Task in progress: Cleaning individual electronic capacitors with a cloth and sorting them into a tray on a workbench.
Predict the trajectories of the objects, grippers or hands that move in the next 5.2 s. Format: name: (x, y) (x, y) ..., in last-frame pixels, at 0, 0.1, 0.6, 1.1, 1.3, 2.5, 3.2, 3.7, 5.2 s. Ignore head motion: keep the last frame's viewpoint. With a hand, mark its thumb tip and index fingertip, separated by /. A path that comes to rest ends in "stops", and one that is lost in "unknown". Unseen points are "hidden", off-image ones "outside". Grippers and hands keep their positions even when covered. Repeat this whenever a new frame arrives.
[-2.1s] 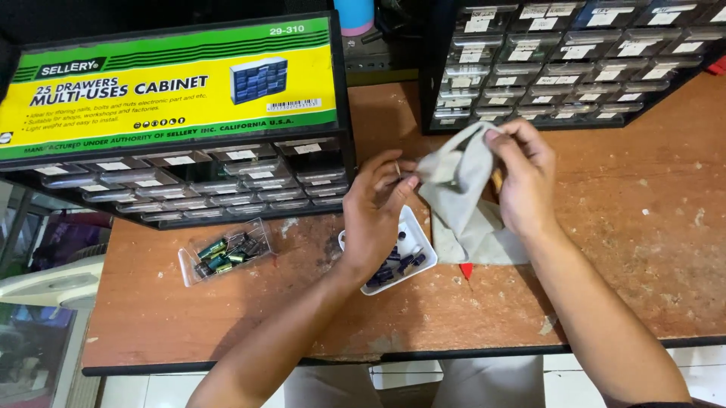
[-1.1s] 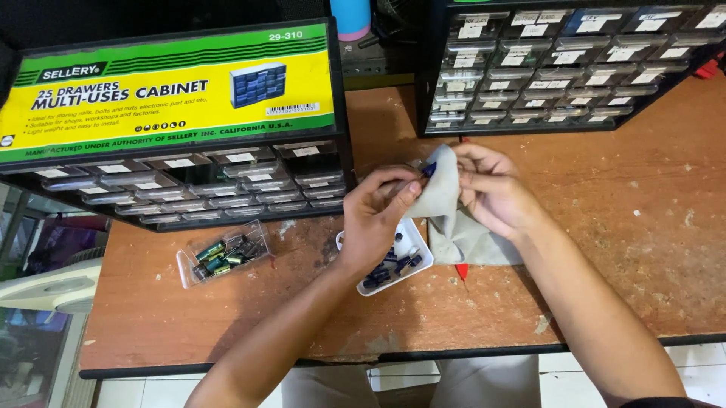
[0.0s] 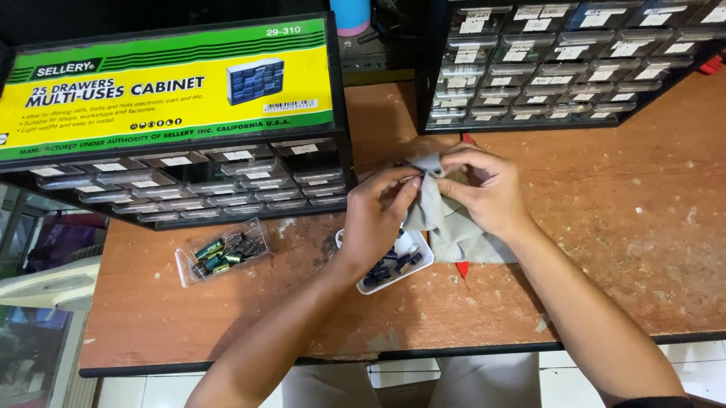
right hand: (426, 189)/(436, 173) (422, 187)/(429, 171) (425, 188)/(431, 174) (440, 178)/(443, 164) (435, 183)/(439, 167) (443, 179)/(439, 168) (451, 181)/(443, 166) (434, 180)/(435, 164) (438, 178)/(440, 158)

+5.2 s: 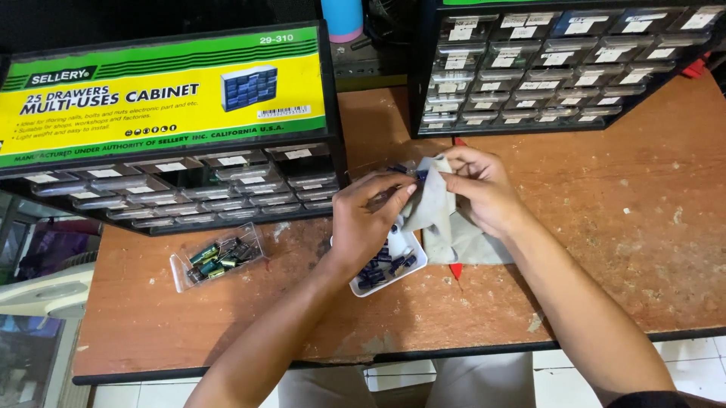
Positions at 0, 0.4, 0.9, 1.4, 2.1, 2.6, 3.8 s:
grey cleaning cloth: (440, 215) (441, 214) (438, 223) (438, 219) (439, 213) (442, 219) (454, 221)
blue capacitor: (421, 176) (423, 175) (416, 174) (417, 177) (411, 177) (409, 181) (400, 179)
left hand: (412, 185)/(412, 176) (410, 184)/(412, 176) (413, 185)/(406, 162) (415, 185)/(416, 169) (416, 187)/(402, 170) (419, 189)/(406, 177) (406, 181)/(403, 170)
right hand: (430, 180)/(432, 161) (435, 176)/(436, 161) (416, 196)/(420, 182) (427, 177)/(429, 170) (429, 172)/(429, 172) (421, 174)/(421, 177) (428, 168)/(427, 161)

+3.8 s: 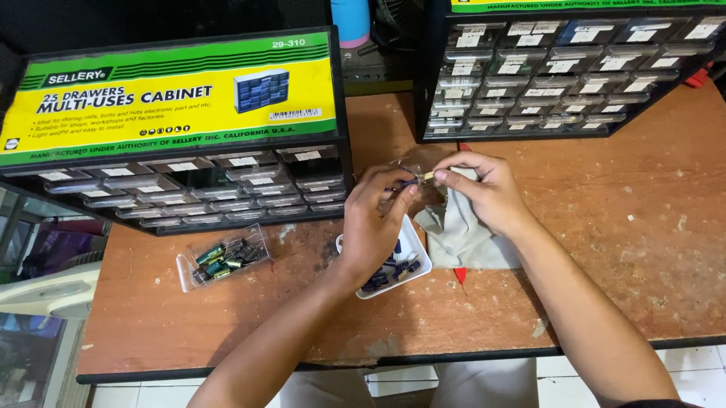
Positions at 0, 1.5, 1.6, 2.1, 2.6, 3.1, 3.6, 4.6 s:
grey cleaning cloth: (459, 227) (463, 224) (463, 223) (444, 221) (440, 219) (487, 232) (444, 224) (448, 229)
blue capacitor: hidden hidden (404, 212) (394, 211) (384, 210) (395, 206) (420, 198) hidden
left hand: (412, 186)/(410, 175) (420, 241)/(426, 232) (422, 225)/(434, 215) (410, 192)/(422, 193) (390, 192)/(396, 194) (392, 189)/(401, 193) (415, 184)/(421, 191) (421, 189)/(425, 184)
right hand: (434, 173)/(433, 166) (441, 163)/(436, 155) (441, 161)/(437, 154) (445, 194)/(439, 171) (423, 191)/(418, 180) (394, 213)/(394, 203) (431, 203)/(421, 178) (427, 191)/(422, 164)

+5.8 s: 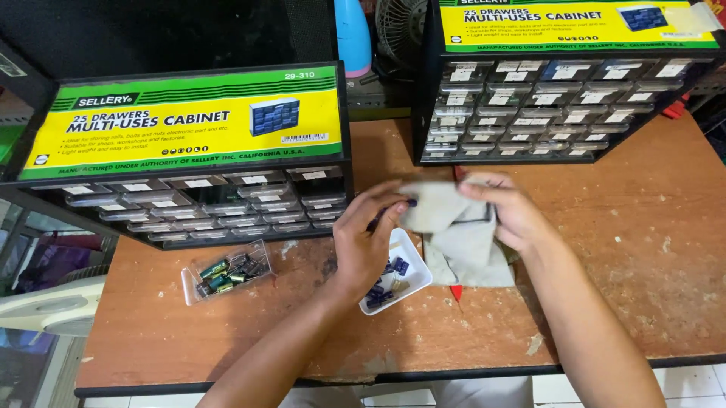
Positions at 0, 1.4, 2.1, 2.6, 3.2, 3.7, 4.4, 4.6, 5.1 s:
grey cleaning cloth: (463, 232) (445, 233) (443, 235) (442, 237) (444, 244) (438, 249) (439, 241) stops
blue capacitor: (411, 203) (422, 199) (421, 202) (428, 212) hidden hidden (422, 201) (416, 198) (415, 200)
left hand: (401, 202)/(403, 194) (412, 205)/(414, 195) (411, 206)/(402, 204) (422, 211)/(409, 209) (415, 213)/(401, 214) (413, 209)/(399, 199) (415, 208)/(418, 197) (415, 208)/(416, 191) (413, 206)/(413, 191)
right hand: (460, 193)/(455, 193) (439, 204)/(440, 187) (431, 203)/(429, 191) (444, 209)/(433, 203) (426, 222)/(427, 203) (419, 218)/(416, 205) (422, 210)/(426, 206) (423, 203)/(423, 192) (424, 200)/(428, 198)

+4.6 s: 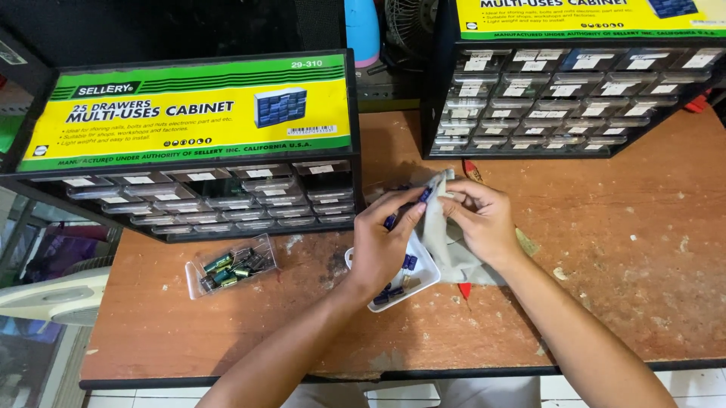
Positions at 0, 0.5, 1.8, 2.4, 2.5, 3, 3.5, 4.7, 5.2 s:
grey cleaning cloth: (449, 236) (450, 235) (456, 237) (454, 235) (455, 237) (455, 237) (464, 228) (458, 273) (458, 257)
blue capacitor: (425, 195) (425, 197) (406, 186) (429, 201) (432, 203) hidden hidden hidden hidden
left hand: (424, 205)/(426, 188) (422, 202)/(422, 187) (406, 196)/(413, 184) (430, 212)/(430, 202) (429, 206)/(428, 199) (424, 206)/(427, 199) (401, 206)/(406, 195) (409, 214)/(405, 217) (399, 216)/(408, 225)
right hand: (431, 199)/(432, 188) (433, 196)/(437, 194) (439, 193)/(441, 194) (434, 197)/(438, 193) (441, 198)/(442, 197) (430, 204)/(433, 194) (471, 177)/(469, 173) (410, 252)/(413, 240) (428, 200)/(426, 185)

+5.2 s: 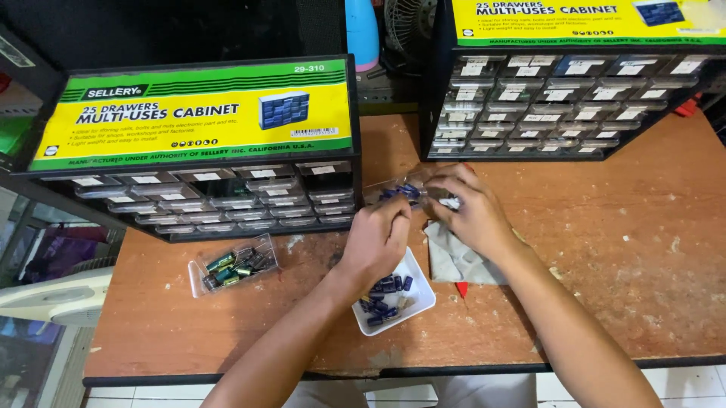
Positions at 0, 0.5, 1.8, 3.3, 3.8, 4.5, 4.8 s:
grey cleaning cloth: (456, 256) (452, 252) (464, 243) (453, 241) stops
blue capacitor: hidden (438, 224) (439, 232) hidden (432, 200) stops
left hand: (399, 216)/(408, 225) (450, 234)/(450, 223) (449, 238)/(456, 224) (424, 209)/(422, 200) stops
right hand: (427, 201)/(425, 186) (454, 187)/(451, 186) (438, 205)/(453, 224) (432, 208)/(432, 198) (450, 206)/(438, 191) (446, 198)/(442, 177) (440, 212)/(437, 192)

